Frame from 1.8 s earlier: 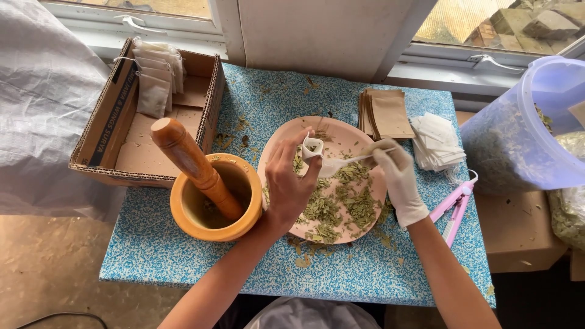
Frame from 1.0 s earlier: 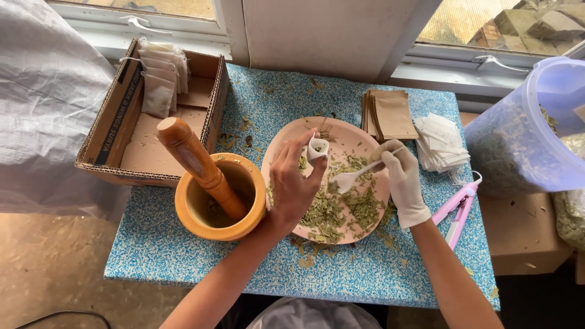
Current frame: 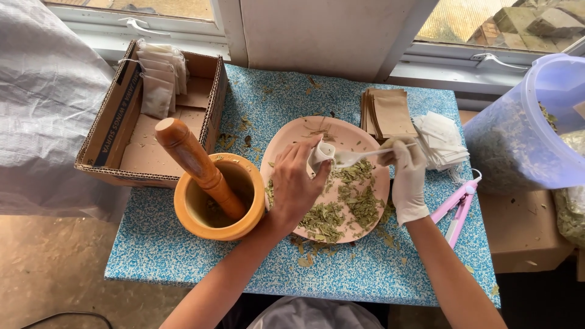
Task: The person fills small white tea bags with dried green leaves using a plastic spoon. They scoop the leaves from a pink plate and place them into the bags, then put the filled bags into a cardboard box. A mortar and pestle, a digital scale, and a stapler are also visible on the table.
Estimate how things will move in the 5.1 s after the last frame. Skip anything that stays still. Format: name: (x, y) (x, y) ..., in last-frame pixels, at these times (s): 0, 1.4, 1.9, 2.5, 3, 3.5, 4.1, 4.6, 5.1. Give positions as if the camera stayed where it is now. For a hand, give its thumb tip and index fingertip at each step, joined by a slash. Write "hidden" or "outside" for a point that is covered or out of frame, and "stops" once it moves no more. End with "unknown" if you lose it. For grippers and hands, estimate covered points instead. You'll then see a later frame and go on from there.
white plastic spoon: (364, 154) (364, 149) (337, 185) (324, 182) (344, 166) (340, 158) (344, 164) (342, 169) (379, 147)
small white tea bag: (322, 154) (319, 152) (313, 151) (307, 149) (310, 149) (311, 149) (310, 149) (318, 152) (326, 164)
left hand: (328, 162)/(321, 140) (328, 156)/(319, 136) (322, 152)/(314, 129) (321, 154)/(306, 128) (322, 152)/(308, 132) (322, 153)/(311, 134) (320, 152)/(310, 134) (326, 155)/(316, 135) (330, 169)/(324, 147)
right hand: (397, 143)/(385, 147) (403, 147)/(388, 149) (356, 166)/(347, 167) (340, 176)/(331, 174) (367, 156)/(361, 155) (361, 155)/(355, 148) (369, 151)/(362, 152) (364, 156)/(356, 153) (410, 143)/(403, 138)

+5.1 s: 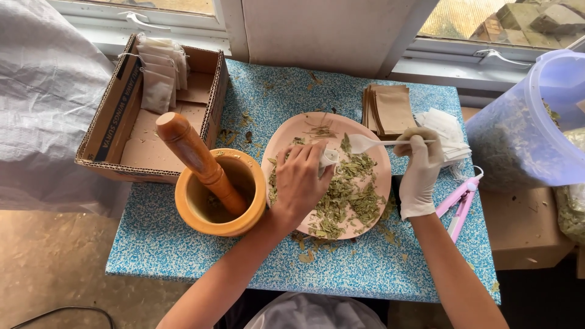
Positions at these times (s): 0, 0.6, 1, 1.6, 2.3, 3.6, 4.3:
white plastic spoon: (381, 143) (372, 151) (359, 162) (368, 164) (360, 168) (350, 161) (360, 162)
left hand: (332, 165)/(326, 143) (333, 168)/(326, 144) (330, 155)/(323, 131) (330, 155)/(321, 132) (331, 155)/(322, 133) (331, 155)/(322, 133) (333, 158)/(324, 137)
right hand: (413, 140)/(406, 135) (403, 156)/(394, 152) (388, 145)/(377, 147) (398, 144)/(392, 141) (386, 147)/(376, 145) (369, 147)/(362, 143) (383, 143)/(374, 144)

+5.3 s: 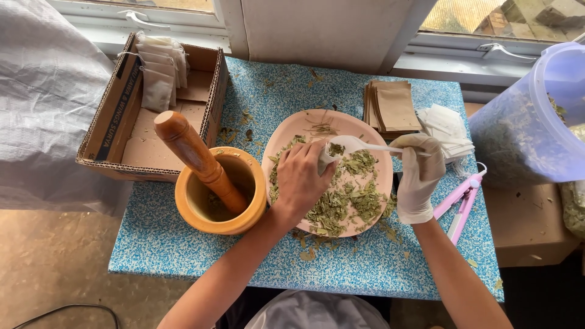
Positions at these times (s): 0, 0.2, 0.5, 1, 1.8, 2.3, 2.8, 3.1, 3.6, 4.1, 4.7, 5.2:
white plastic spoon: (372, 147) (364, 149) (360, 137) (350, 172) hidden hidden (321, 168) stops
small white tea bag: (328, 156) (327, 157) (326, 155) (328, 160) (348, 163) (352, 158) (350, 158) (350, 159) (401, 165) (423, 168) (426, 175) (426, 179)
left hand: (333, 164)/(325, 146) (334, 165)/(324, 146) (336, 159)/(327, 150) (342, 159)/(330, 158) (350, 164)/(337, 165) (353, 165)/(344, 162) (351, 170)/(344, 176) (355, 170)/(340, 181) (390, 167)/(382, 170) (411, 168)/(409, 172) (413, 173)/(412, 174) (410, 173)/(414, 171)
right hand: (406, 144)/(397, 145) (398, 147)/(389, 146) (391, 136)/(388, 131) (333, 186)/(341, 168) (350, 160)/(351, 157) (357, 156)/(362, 152) (356, 161)/(363, 154) (362, 154)/(366, 149) (420, 159)/(424, 149) (446, 214)/(426, 206) (462, 193)/(462, 179) (444, 187)/(452, 171)

